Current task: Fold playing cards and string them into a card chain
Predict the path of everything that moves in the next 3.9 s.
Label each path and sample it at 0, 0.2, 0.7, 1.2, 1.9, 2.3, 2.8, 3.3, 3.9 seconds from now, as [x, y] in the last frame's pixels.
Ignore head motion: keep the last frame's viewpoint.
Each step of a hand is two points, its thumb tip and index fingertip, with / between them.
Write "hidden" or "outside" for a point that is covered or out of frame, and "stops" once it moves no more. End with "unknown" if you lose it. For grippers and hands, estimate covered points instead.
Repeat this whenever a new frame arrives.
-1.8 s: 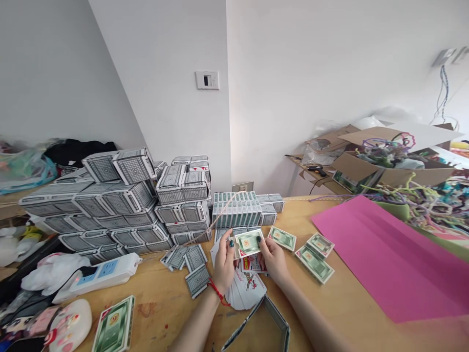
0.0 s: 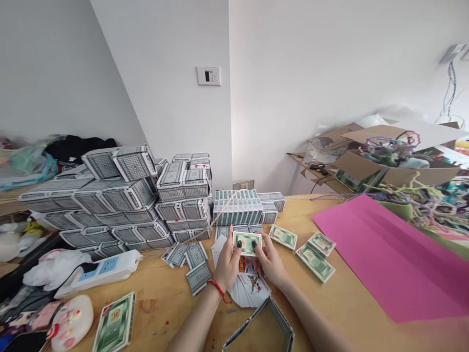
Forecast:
green banknote-patterned card packet: [247, 243] [244, 244] [219, 234] [208, 266] [216, 261] [221, 260] [258, 247] [292, 218] [299, 220]
green banknote-patterned card packet: [115, 323] [115, 323] [115, 323] [109, 327] [214, 255] [220, 253] [256, 242] [292, 214] [289, 213]
playing card with red printed face: [249, 265] [249, 265] [249, 265] [249, 265] [249, 265] [249, 265] [249, 265] [249, 265] [259, 262]
left hand: [236, 243]/[231, 226] [233, 242]/[230, 227] [214, 239]/[207, 242] [156, 297]/[147, 288] [221, 268]/[221, 251] [219, 265]/[227, 245] [255, 270]/[262, 248] [224, 251]/[233, 249] [253, 297]/[256, 262]
right hand: [256, 244]/[254, 238] [256, 244]/[253, 238] [260, 239]/[252, 244] [257, 241]/[251, 246] [256, 244]/[253, 248] [259, 240]/[255, 242] [269, 239]/[262, 226] [302, 210]/[300, 214] [260, 276]/[253, 254]

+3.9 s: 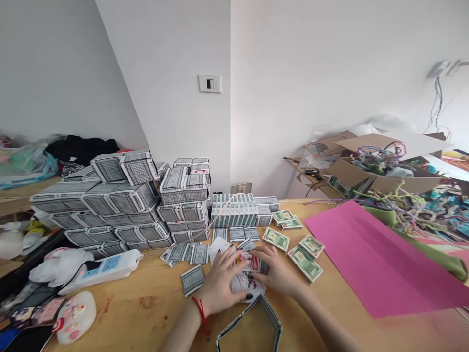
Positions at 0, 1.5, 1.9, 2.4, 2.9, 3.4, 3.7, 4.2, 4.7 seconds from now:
chain of folded cards: [261, 299] [224, 291] [225, 298] [226, 318] [226, 322] [233, 326] [237, 325] [230, 288] [224, 300]
playing card with red printed face: [253, 262] [251, 251] [251, 254] [247, 249] [257, 246] [258, 246] [264, 243] [250, 237] [249, 246]
fanned pile of playing cards: [243, 279] [227, 264] stops
left hand: [247, 294]/[250, 262] [220, 286]/[235, 276] [225, 296]/[232, 295] [249, 281]/[268, 269] [220, 282]/[235, 278] [237, 289]/[250, 271] [238, 292]/[256, 289] [217, 257]/[227, 251] [218, 255]/[225, 251]
right hand: [254, 275]/[248, 255] [268, 257]/[264, 261] [257, 263]/[255, 244] [260, 264]/[252, 246] [267, 246]/[265, 256] [266, 249]/[266, 252] [274, 245]/[273, 248] [259, 239]/[259, 239] [259, 252]/[259, 255]

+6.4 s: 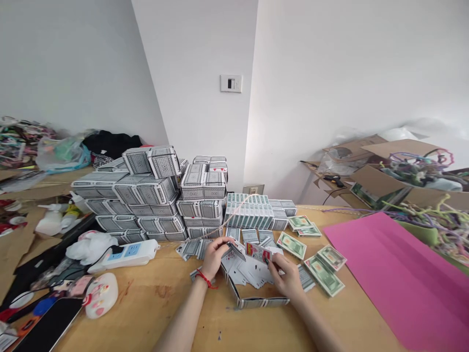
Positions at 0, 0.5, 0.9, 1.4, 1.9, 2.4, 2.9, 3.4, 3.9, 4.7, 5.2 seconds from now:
playing card with red printed face: [259, 253] [257, 257] [257, 257] [257, 256] [255, 259] [253, 263] [247, 264] [246, 264] [246, 262] stops
right hand: [269, 263]/[274, 274] [268, 269]/[267, 270] [268, 267]/[266, 267] [268, 267]/[266, 269] [269, 269]/[264, 268] [267, 272]/[261, 271] [258, 278]/[262, 286] [257, 276]/[253, 273] [260, 272]/[251, 262] [253, 275]/[248, 271] [252, 274]/[246, 264]

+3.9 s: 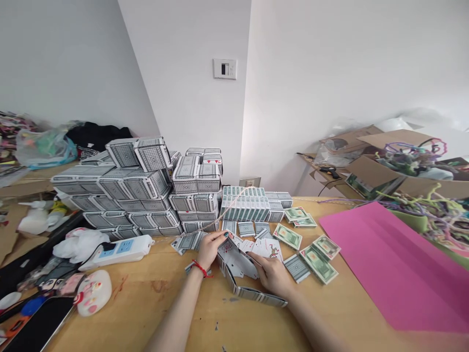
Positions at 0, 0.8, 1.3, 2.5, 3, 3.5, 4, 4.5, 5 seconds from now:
chain of folded cards: [235, 288] [234, 291] [234, 292] [235, 299] [235, 299] [231, 303] [233, 307] stops
left hand: [226, 236]/[231, 233] [226, 236]/[231, 233] [226, 236]/[230, 231] [233, 240]/[239, 238] [233, 240]/[239, 240] [235, 243]/[241, 240] [234, 244]/[241, 246] stops
right hand: [256, 264]/[247, 255] [249, 267]/[244, 263] [248, 266]/[242, 257] [242, 263]/[240, 249] [244, 262]/[241, 251] [252, 260]/[245, 257] [249, 264]/[244, 258] stops

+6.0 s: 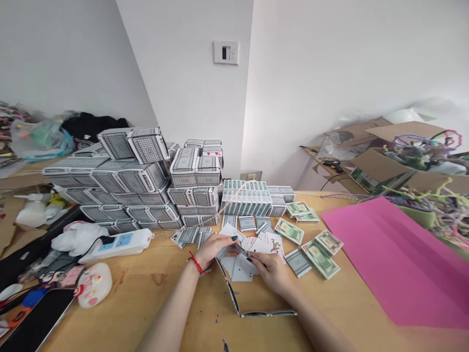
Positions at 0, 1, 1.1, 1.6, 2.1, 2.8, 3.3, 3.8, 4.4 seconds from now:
chain of folded cards: [234, 302] [232, 305] [232, 307] [239, 309] [240, 312] [240, 312] [235, 314] [241, 311] [243, 309]
playing card with red printed face: [242, 250] [247, 246] [249, 239] [253, 236] [250, 240] [250, 242] [250, 244] [248, 242] [247, 247]
left hand: [236, 239]/[241, 242] [235, 237]/[241, 239] [237, 234]/[242, 235] [242, 234]/[246, 234] [245, 235]/[251, 236] [247, 237]/[250, 238] [247, 237]/[251, 238] [243, 235]/[245, 232] [244, 238]/[246, 239]
right hand: [253, 259]/[246, 256] [260, 248]/[259, 248] [265, 244]/[267, 242] [261, 244]/[265, 229] [260, 249]/[255, 231] [262, 252]/[250, 237] [260, 250]/[252, 242] [254, 254]/[258, 240] [254, 252]/[264, 224]

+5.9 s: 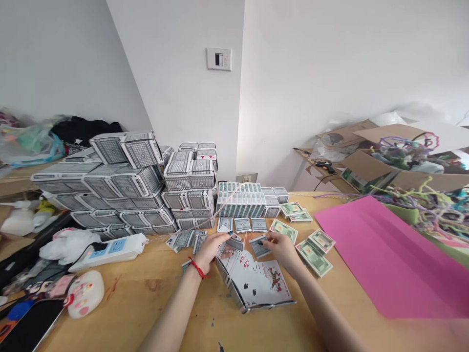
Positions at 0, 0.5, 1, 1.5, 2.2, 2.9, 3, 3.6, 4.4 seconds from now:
chain of folded cards: [239, 299] [228, 312] [214, 314] [224, 316] [231, 318] [236, 315] [236, 315] [239, 311] [237, 306]
playing card with red printed face: [235, 243] [247, 250] [249, 255] [249, 254] [249, 257] [247, 256] [247, 256] [244, 249] [240, 248]
left hand: [232, 236]/[235, 236] [234, 239]/[241, 240] [238, 242]/[244, 243] [237, 241]/[244, 243] [239, 243]/[245, 246] [239, 241]/[245, 244] [239, 241]/[244, 243] [240, 240]/[245, 240] [235, 237]/[240, 238]
right hand: [263, 241]/[265, 245] [267, 230]/[264, 235] [264, 232]/[262, 239] [264, 232]/[264, 239] [264, 232]/[260, 239] [264, 233]/[257, 236] [263, 233]/[255, 234] [251, 259]/[248, 237] [247, 259]/[252, 242]

